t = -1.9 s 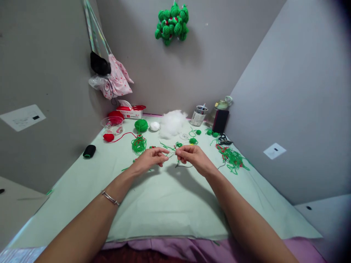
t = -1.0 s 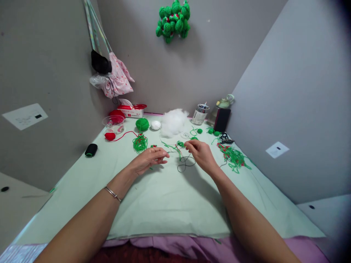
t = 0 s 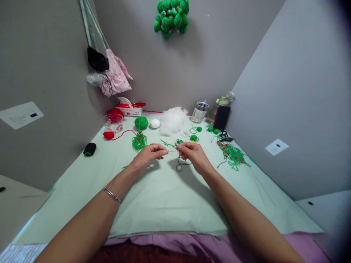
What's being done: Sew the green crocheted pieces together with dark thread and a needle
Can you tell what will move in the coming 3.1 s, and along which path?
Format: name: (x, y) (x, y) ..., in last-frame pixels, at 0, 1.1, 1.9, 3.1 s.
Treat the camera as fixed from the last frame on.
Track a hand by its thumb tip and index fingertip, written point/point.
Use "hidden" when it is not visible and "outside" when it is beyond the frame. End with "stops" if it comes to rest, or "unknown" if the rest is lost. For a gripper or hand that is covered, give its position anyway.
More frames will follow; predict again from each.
right hand: (176, 146)/(177, 150) (172, 152)/(168, 157) (172, 153)/(172, 157) (173, 154)/(172, 158)

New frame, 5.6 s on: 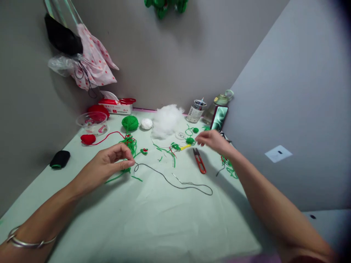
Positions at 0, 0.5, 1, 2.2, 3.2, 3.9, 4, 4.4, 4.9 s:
dark thread: (174, 186) (169, 189) (172, 191) (172, 187) (174, 187) (150, 146) (149, 145) (148, 139) (152, 136)
sewing needle: (176, 178) hidden hidden (168, 168) (172, 167) (208, 161) hidden hidden hidden
left hand: (134, 161)/(130, 161) (154, 172)/(149, 174) (173, 179)/(172, 182) (171, 166)/(172, 166) (163, 162)/(153, 159) (65, 130)/(53, 130) (62, 131)/(49, 130) (59, 132)/(45, 131) (56, 133)/(43, 130)
right hand: (197, 140)/(197, 143) (184, 174)/(183, 177) (182, 177)/(182, 178) (170, 174)/(171, 181) (174, 171)/(176, 178) (211, 159)/(210, 164) (214, 157)/(212, 161) (219, 147)/(217, 150) (233, 143)/(234, 145)

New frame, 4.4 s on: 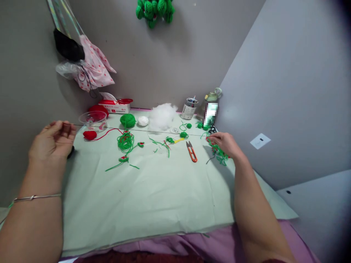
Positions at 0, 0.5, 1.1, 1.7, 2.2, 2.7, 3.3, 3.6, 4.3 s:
dark thread: (144, 131) (147, 127) (160, 158) (162, 182) (163, 183) (163, 181) (158, 182) stops
small green crocheted piece: (184, 134) (184, 134) (184, 134) (184, 134) (181, 133) (158, 153) (149, 147) (150, 148) (150, 151)
left hand: (67, 125)/(56, 123) (64, 126)/(55, 123) (85, 143)/(94, 136) (146, 151)/(148, 149) (151, 146)/(151, 147) (161, 153)/(164, 153) (149, 144)/(150, 147) (150, 145)/(149, 149) (153, 148)/(154, 144)
right hand: (209, 138)/(208, 141) (220, 133)/(222, 135) (229, 123)/(233, 130) (187, 136)/(187, 136) (181, 133)/(183, 134) (161, 157)/(167, 157) (157, 159)/(158, 162) (154, 161)/(157, 165) (153, 160)/(158, 164)

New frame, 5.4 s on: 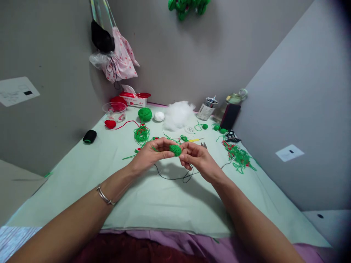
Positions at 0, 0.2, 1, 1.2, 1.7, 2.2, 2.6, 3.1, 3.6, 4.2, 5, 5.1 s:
dark thread: (177, 178) (177, 179) (178, 178) (178, 179) (178, 178) (178, 178) (176, 177) (181, 172) (188, 155) (194, 137) (180, 155) (180, 157)
small green crocheted piece: (175, 150) (175, 149) (174, 147) (175, 149) (175, 151) (172, 159) (170, 158) (173, 160) (163, 146) (165, 151) (166, 142) (166, 141)
left hand: (175, 153)/(177, 147) (175, 152)/(175, 145) (176, 150)/(174, 145) (176, 151)/(175, 147) (176, 154)/(176, 149) (173, 163)/(173, 160) (173, 164)/(172, 161) (176, 164)/(174, 160) (165, 141)/(165, 147) (168, 146)/(166, 150) (165, 141)/(167, 137) (165, 140)/(166, 138)
right hand: (178, 155)/(180, 153) (179, 155)/(180, 156) (176, 154)/(177, 153) (175, 155)/(175, 150) (176, 157)/(173, 151) (178, 159)/(176, 159) (175, 159)/(173, 160) (184, 144)/(185, 148) unknown

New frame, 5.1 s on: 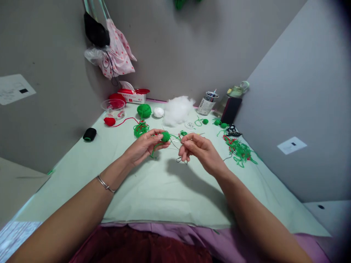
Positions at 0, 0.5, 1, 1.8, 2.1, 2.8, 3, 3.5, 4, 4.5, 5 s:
dark thread: (179, 152) (182, 152) (181, 153) (177, 156) (177, 155) (175, 156) (175, 157) (175, 159) (174, 156) (202, 131) (182, 155)
sewing needle: (180, 140) (181, 141) (177, 142) (172, 144) (173, 145) (173, 145) (174, 146) (172, 148) (173, 147) hidden hidden
small green crocheted piece: (165, 137) (168, 138) (168, 138) (167, 137) (169, 139) (168, 140) (170, 142) (169, 145) (169, 147) (147, 139) (166, 141)
left hand: (164, 136)/(165, 133) (166, 136)/(167, 136) (166, 137)/(166, 136) (166, 136)/(167, 132) (167, 139)/(168, 135) (167, 139)/(169, 136) (170, 141)/(170, 139) (171, 142)/(169, 141) (173, 147)/(174, 144) (150, 144)/(155, 140) (168, 143)/(170, 138)
right hand: (184, 141)/(181, 144) (184, 142)/(183, 145) (181, 144)/(181, 149) (175, 148)/(174, 148) (175, 147)/(174, 148) (175, 149)/(171, 147) (174, 147)/(176, 149) (171, 150)/(174, 151) (173, 147)/(174, 149) (261, 114)/(267, 124) (188, 137)/(184, 139)

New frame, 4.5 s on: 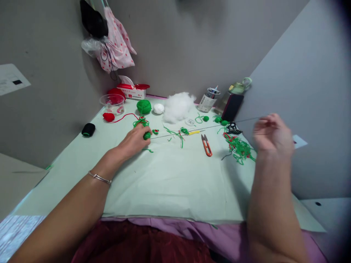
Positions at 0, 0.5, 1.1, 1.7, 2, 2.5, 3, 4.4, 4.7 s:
dark thread: (203, 128) (183, 152) (175, 156) (173, 148) (171, 157) (174, 166) (174, 167) hidden hidden
small green crocheted piece: (147, 135) (167, 137) (173, 142) (169, 136) (166, 134) (169, 136) (173, 142) (157, 133) (162, 134)
left hand: (150, 141)/(155, 136) (169, 139)/(171, 134) (177, 147)/(177, 140) (170, 138)/(168, 131) (169, 135)/(166, 130) (171, 137)/(170, 132) (177, 147)/(173, 139) (159, 133)/(161, 128) (163, 134)/(165, 130)
right hand: (265, 110)/(269, 121) (189, 133)/(185, 135) (180, 146)/(180, 149) (172, 146)/(172, 149) (172, 159)/(172, 161) (181, 141)/(180, 144) (181, 145)/(180, 148) unknown

